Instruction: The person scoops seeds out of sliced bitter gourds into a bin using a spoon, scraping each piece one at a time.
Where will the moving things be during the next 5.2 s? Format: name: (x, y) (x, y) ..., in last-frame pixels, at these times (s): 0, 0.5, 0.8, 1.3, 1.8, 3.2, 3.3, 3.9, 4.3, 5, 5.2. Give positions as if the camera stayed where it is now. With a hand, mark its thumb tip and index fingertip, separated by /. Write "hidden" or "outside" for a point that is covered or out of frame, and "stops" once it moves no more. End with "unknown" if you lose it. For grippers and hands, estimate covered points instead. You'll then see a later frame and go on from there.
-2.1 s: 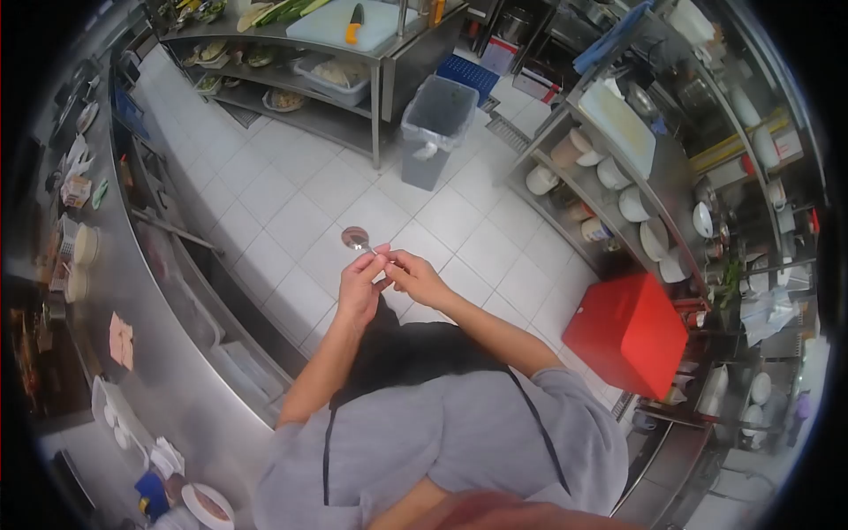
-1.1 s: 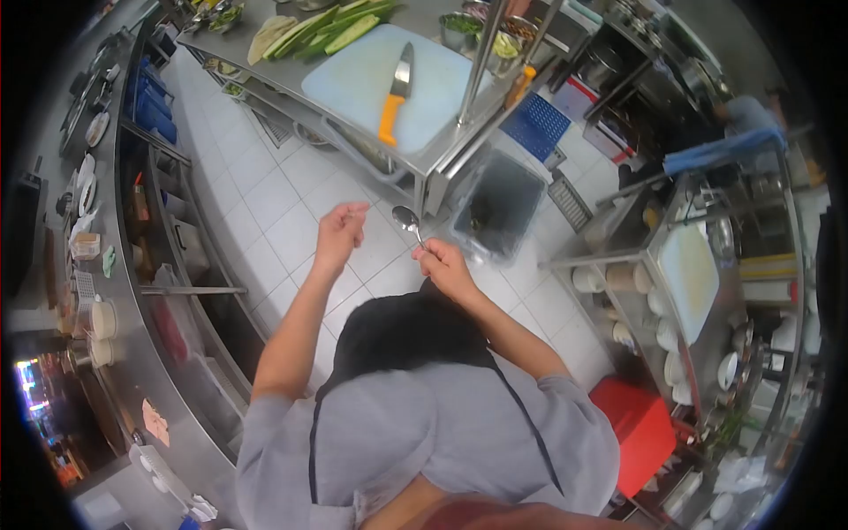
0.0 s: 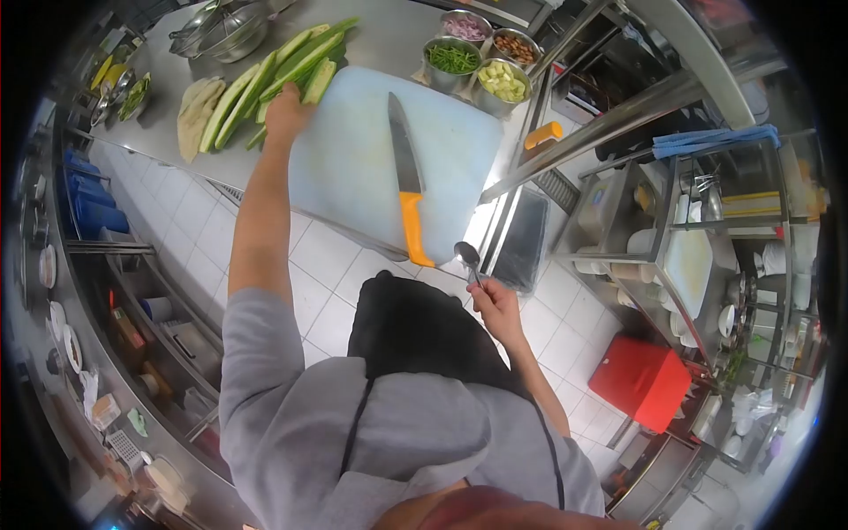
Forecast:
metal spoon: (474, 270) (504, 241) (575, 222) (601, 237) (587, 193) hidden hidden (584, 231) (590, 236) (593, 229) (585, 236)
halved green gourd: (274, 115) (377, 185) (536, 265) (557, 232) (566, 224) (552, 216) (556, 217) (542, 206) (548, 191) (549, 203) (550, 207)
left hand: (314, 105)/(295, 93) (358, 222)/(364, 201) (521, 269)/(518, 239) (550, 222)/(564, 224) (561, 220)/(566, 218) (549, 207)/(554, 215) (553, 209)/(559, 215) (534, 202)/(536, 202) (546, 191)/(540, 181) (539, 203)/(547, 191) (540, 206)/(550, 193)
right hand: (475, 289)/(470, 293) (496, 265)/(498, 264) (569, 239)/(555, 237) (601, 243)/(584, 245) (598, 206)/(594, 195) (574, 237)/(571, 228) (579, 221)/(578, 214) (561, 241)/(559, 233) (573, 240)/(570, 232) (601, 241)/(595, 223) (589, 249)/(580, 230)

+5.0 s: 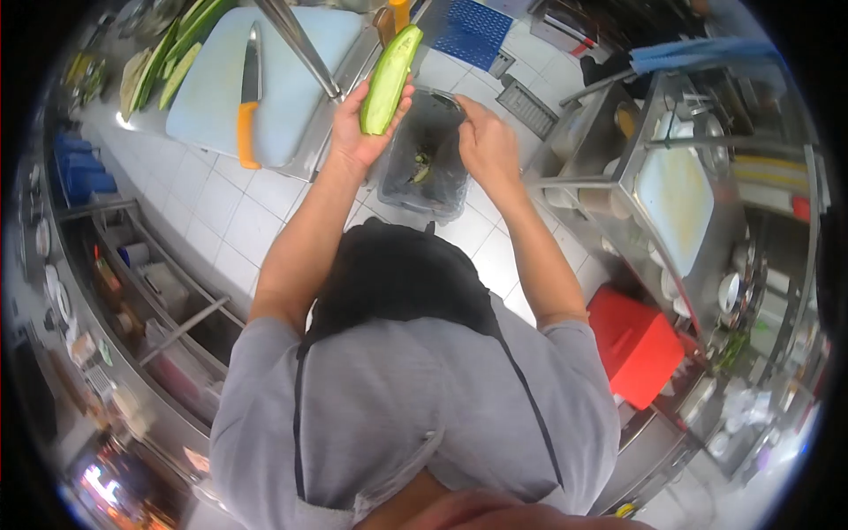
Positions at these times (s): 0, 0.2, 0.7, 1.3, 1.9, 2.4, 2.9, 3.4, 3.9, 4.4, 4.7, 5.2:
metal spoon: (456, 105) (439, 112) (394, 100) (401, 88) (433, 79) (459, 157) (453, 146) (488, 126) (522, 109) (508, 90) (494, 110) (483, 131)
halved green gourd: (390, 81) (384, 84) (368, 96) (397, 60) (404, 72) (375, 84) (371, 117) (398, 100) (419, 100) (433, 104) (445, 100) (437, 100)
left hand: (364, 81)/(393, 69) (359, 83)/(390, 70) (346, 97)/(367, 76) (374, 61)/(402, 50) (394, 75)/(389, 54) (360, 90)/(359, 71) (348, 119)/(368, 95) (363, 102)/(394, 83) (341, 103)/(404, 71) (373, 101)/(419, 85) (390, 104)/(426, 83) (398, 107)/(422, 84)
right hand: (470, 120)/(461, 96) (444, 129)/(436, 108) (414, 118)/(405, 95) (425, 105)/(408, 82) (458, 92)/(441, 71) (455, 148)/(453, 138) (465, 149)/(439, 118) (499, 132)/(470, 104) (529, 112)/(506, 77) (498, 83)/(476, 96) (476, 101)/(472, 88) (454, 124)/(446, 115)

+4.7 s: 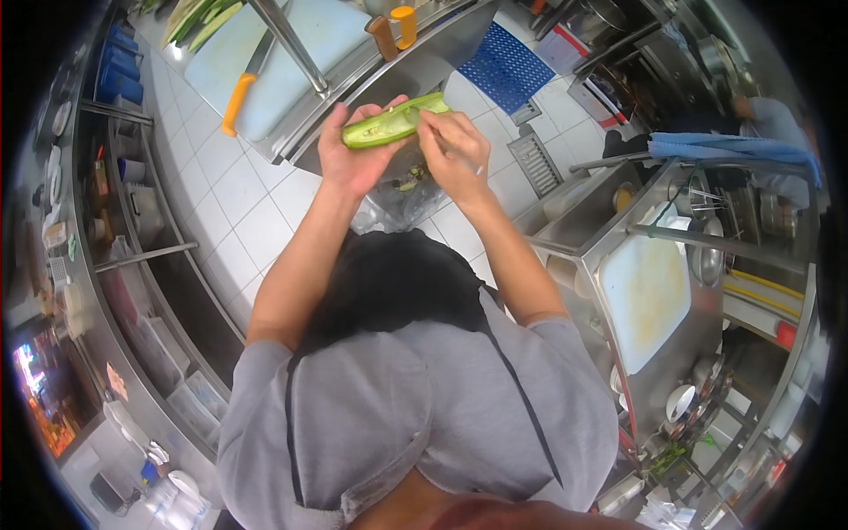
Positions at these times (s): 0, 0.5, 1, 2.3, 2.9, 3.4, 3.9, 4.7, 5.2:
metal spoon: (443, 142) (417, 159) (454, 101) (440, 128) (426, 151) (444, 127) (456, 112) (469, 114) (455, 136)
halved green gourd: (395, 121) (396, 119) (400, 98) (416, 76) (427, 85) (419, 79) (427, 67) (434, 75) (434, 75)
left hand: (339, 112)/(382, 100) (352, 116)/(389, 100) (374, 118)/(390, 81) (386, 80)/(393, 68) (396, 82)/(409, 74) (397, 81)/(406, 70) (396, 77)/(405, 64) (403, 83)/(412, 68) (408, 77)/(421, 66)
right hand: (425, 128)/(427, 115) (389, 145)/(382, 133) (431, 88)/(434, 80) (407, 111)/(406, 106) (412, 129)/(404, 121) (427, 102)/(422, 94) (415, 104)/(413, 104) (426, 104)/(426, 102) (422, 117)/(422, 114)

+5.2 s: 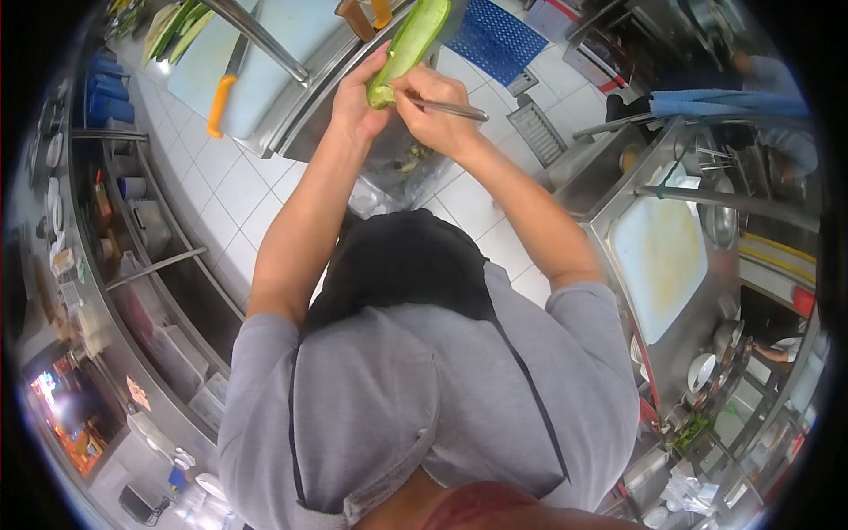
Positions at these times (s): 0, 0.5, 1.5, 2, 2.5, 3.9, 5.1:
metal spoon: (436, 106) (413, 117) (403, 124) (419, 124) (455, 109) hidden (423, 127)
halved green gourd: (409, 49) (425, 58) (424, 73) (406, 60) (361, 49) (390, 49) (374, 44)
left hand: (382, 54)/(396, 42) (394, 60)/(410, 54) (398, 69)/(417, 70) (381, 61)/(392, 49) (333, 62)/(360, 46) (374, 56)/(380, 38) (355, 46)/(370, 27)
right hand: (399, 91)/(399, 88) (406, 104)/(393, 99) (394, 113)/(388, 109) (400, 105)/(391, 98) (423, 95)/(419, 90) (401, 98)/(389, 84) (388, 85)/(397, 89)

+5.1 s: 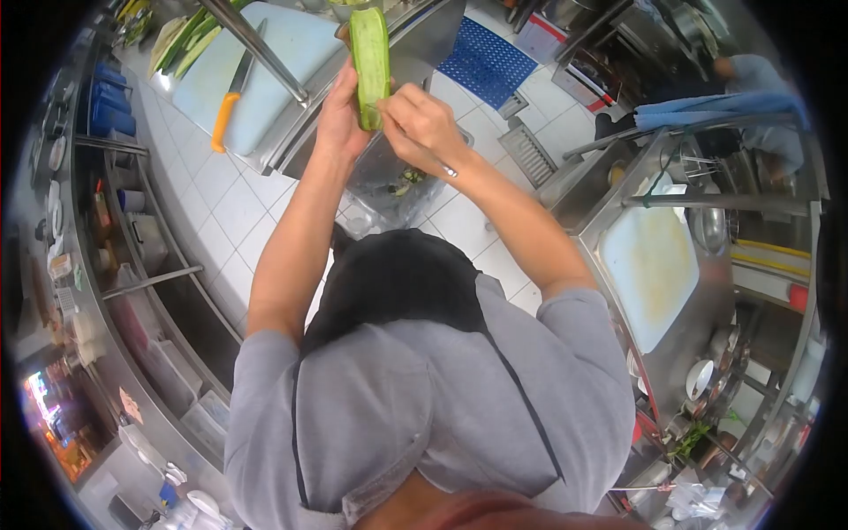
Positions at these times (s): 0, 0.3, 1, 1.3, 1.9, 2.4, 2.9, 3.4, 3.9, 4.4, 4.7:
metal spoon: (416, 143) (413, 139) (427, 87) (431, 144) (450, 144) (448, 157) (478, 128) (476, 122) (448, 106) (439, 118) (437, 121)
halved green gourd: (371, 66) (375, 58) (393, 49) (358, 37) (366, 73) (358, 62) (383, 91) (390, 114) (396, 95) (400, 97) (405, 97)
left hand: (353, 68)/(367, 51) (358, 63)/(366, 44) (369, 46)/(376, 28) (342, 36)/(366, 23) (373, 67)/(363, 48) (362, 51)/(354, 37) (313, 88)/(374, 67) (358, 107)/(392, 92) (379, 91)/(396, 71) (387, 90)/(402, 74) (390, 89)/(405, 75)
right hand: (384, 103)/(391, 107) (388, 109)/(388, 109) (404, 60)/(407, 62) (412, 125)/(410, 118) (425, 118)/(426, 105) (436, 136)/(432, 124) (462, 103)/(461, 101) (448, 93)/(453, 85) (430, 83)/(432, 79) (420, 99)/(416, 95) (419, 99)/(414, 96)

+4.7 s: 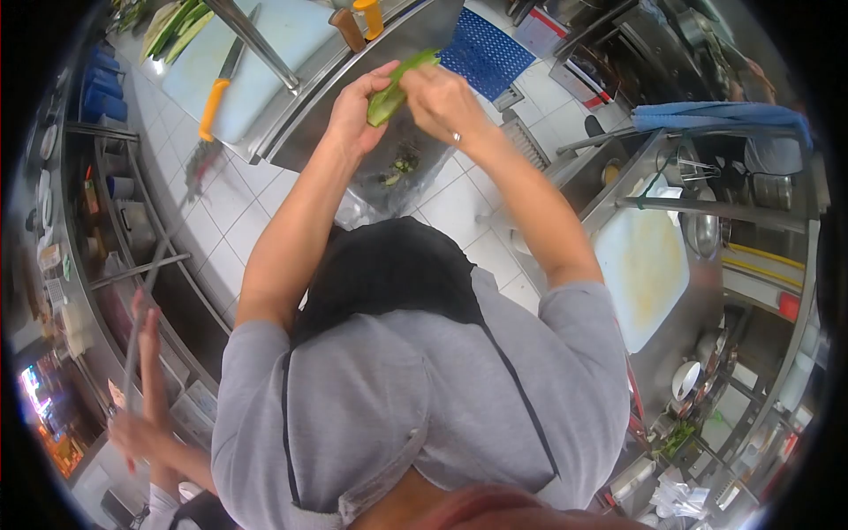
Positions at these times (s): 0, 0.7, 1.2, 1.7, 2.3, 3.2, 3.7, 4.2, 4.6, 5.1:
metal spoon: (431, 113) (462, 64) (408, 116) (449, 76) (455, 137) (403, 121) (429, 121) (434, 137) (431, 140) (413, 162)
halved green gourd: (399, 86) (394, 79) (385, 57) (398, 72) (308, 119) (214, 56) stops
orange-handled knife: (223, 77) (223, 77) (223, 77) (223, 77) (223, 77) (228, 71) (243, 54) stops
left hand: (384, 79)/(399, 64) (373, 80)/(385, 60) (362, 61)/(379, 41) (375, 69)/(388, 51) (271, 134)/(290, 104) (224, 96)/(222, 81) (361, 138)/(388, 110) (365, 122)/(377, 99) (185, 63)/(185, 56) (178, 50)/(177, 45)
right hand: (413, 90)/(408, 87) (431, 50)/(438, 49) (385, 98)/(388, 88) (426, 53)/(428, 49) (423, 126)/(426, 123) (388, 99)/(386, 106) (409, 102)/(409, 115) (412, 121)/(418, 127) (414, 123)/(418, 130) (396, 144)/(404, 150)

